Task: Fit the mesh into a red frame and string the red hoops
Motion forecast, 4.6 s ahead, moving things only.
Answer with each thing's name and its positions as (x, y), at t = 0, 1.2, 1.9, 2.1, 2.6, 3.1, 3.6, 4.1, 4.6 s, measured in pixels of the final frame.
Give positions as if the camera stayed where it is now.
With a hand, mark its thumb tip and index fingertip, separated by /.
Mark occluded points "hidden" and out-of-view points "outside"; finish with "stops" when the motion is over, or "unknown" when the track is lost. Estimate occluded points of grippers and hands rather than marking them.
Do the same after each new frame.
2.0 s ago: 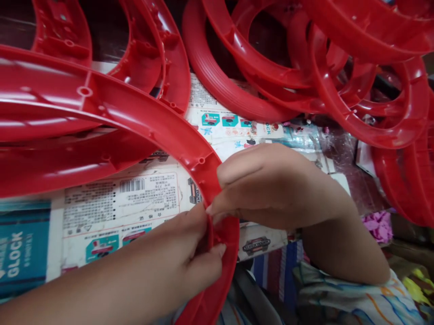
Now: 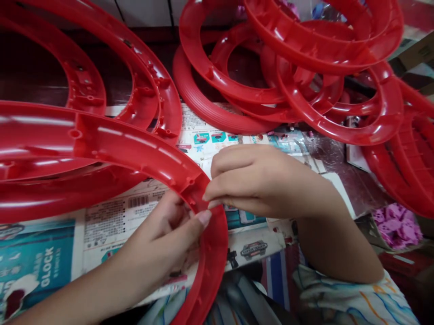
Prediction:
large red plastic hoop frame: (132, 147) (125, 131) (131, 133) (132, 132) (135, 137) (129, 140) (139, 140) (135, 144) (129, 140)
left hand: (217, 208)/(209, 196) (217, 257)/(227, 241) (221, 208)/(213, 200) (220, 225)/(218, 204) (222, 227)/(218, 196) (222, 220)/(216, 195) (230, 235)/(227, 209) (225, 214)/(217, 199) (217, 248)/(227, 214)
right hand: (213, 189)/(210, 200) (209, 200)/(212, 214) (204, 200)/(213, 205) (206, 192)/(213, 199) (207, 191)/(205, 201) (206, 190)/(209, 198) (212, 186)/(215, 201) (206, 193)/(220, 203) (207, 195)/(205, 207)

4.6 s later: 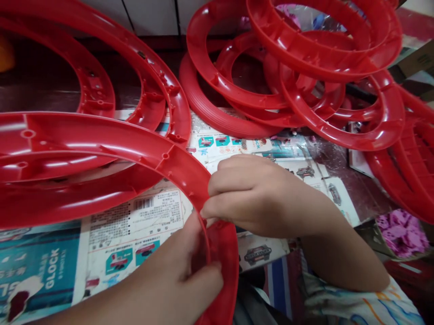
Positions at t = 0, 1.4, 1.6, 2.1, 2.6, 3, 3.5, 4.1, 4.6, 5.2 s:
large red plastic hoop frame: (139, 144) (138, 148) (139, 148) (138, 151) (142, 149) (139, 144) (126, 116) (78, 83) (83, 80) (84, 77)
left hand: (221, 252)/(231, 218) (240, 230)/(239, 217) (241, 227)/(241, 207) (236, 234)/(240, 228) (223, 245)/(229, 237) (222, 242)/(230, 236) (227, 228)/(230, 235) (226, 232)/(227, 237) (228, 229)/(241, 222) (224, 214)/(221, 199)
right hand: (214, 199)/(211, 211) (220, 203)/(209, 222) (214, 206)/(207, 220) (211, 227)/(218, 230) (214, 231)/(225, 244) (219, 223)/(234, 237) (212, 206)/(241, 227) (205, 217)/(224, 215) (215, 210)/(244, 220) (213, 204)/(211, 205)

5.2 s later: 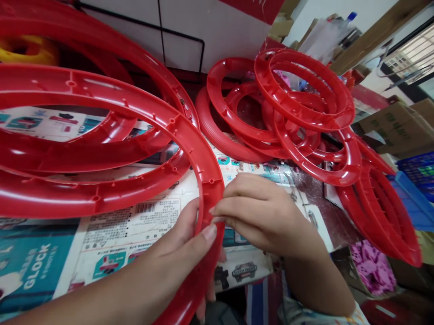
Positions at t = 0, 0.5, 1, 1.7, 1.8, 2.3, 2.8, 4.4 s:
large red plastic hoop frame: (139, 104) (142, 111) (151, 123) (150, 127) (150, 128) (155, 129) (152, 139) (154, 151)
left hand: (223, 222)/(217, 211) (214, 223)/(214, 194) unknown
right hand: (218, 212)/(213, 213) (205, 217)/(214, 221) (221, 206)/(216, 211) (210, 215)/(218, 213) (212, 210)/(215, 210) (217, 206)/(215, 211) (218, 206)/(215, 209) (207, 217)/(205, 223)

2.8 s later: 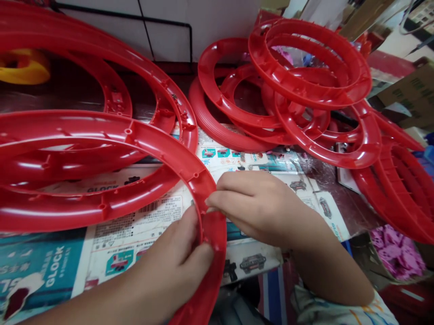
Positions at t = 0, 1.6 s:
large red plastic hoop frame: (139, 135) (143, 149)
right hand: (216, 200)/(216, 204) (206, 212)/(205, 218)

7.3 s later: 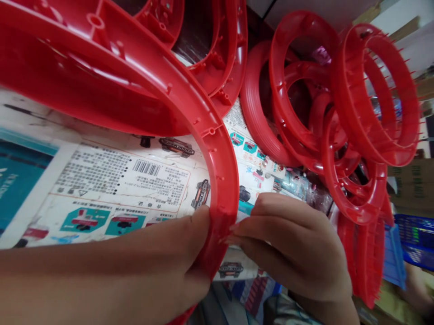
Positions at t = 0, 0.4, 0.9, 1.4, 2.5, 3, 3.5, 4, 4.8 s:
large red plastic hoop frame: (149, 65) (150, 67) (152, 66) (179, 90) (167, 79) (171, 96) (184, 108) (159, 85) (147, 66)
right hand: (238, 233)/(233, 233) (236, 249)/(235, 267) (229, 220)/(223, 224) (228, 222)/(226, 233) (231, 201)/(232, 201) (243, 212)/(233, 215) (246, 212)/(233, 216) (239, 210)/(236, 206) (248, 222)/(227, 222)

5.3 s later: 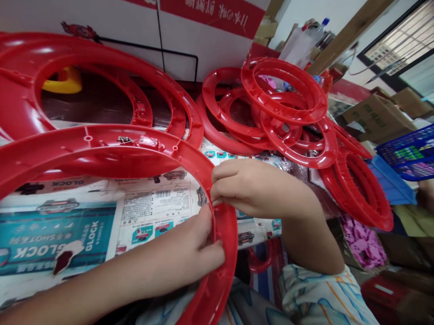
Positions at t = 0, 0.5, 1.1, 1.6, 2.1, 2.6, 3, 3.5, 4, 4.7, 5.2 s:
large red plastic hoop frame: (146, 141) (176, 155) (179, 158) (175, 157) (177, 156) (175, 158) (177, 157) (177, 159) (171, 158) (177, 163) (179, 161)
left hand: (224, 239)/(224, 233) (234, 212)/(234, 206) (230, 222)/(223, 221) (216, 235)/(226, 213) (227, 210)/(221, 206) (215, 219)/(216, 213) (226, 217)/(223, 208) (227, 207)/(217, 205) (224, 205)/(221, 203) (229, 204)/(216, 198) unknown
right hand: (217, 192)/(216, 201) (221, 201)/(222, 208) (217, 204)/(224, 208) (217, 195)/(222, 203) (214, 198)/(221, 202) (217, 187)/(217, 194) (216, 190)/(216, 198) (216, 191)/(215, 199) (215, 197)/(219, 204) (215, 203)/(223, 207) (215, 191)/(213, 196)

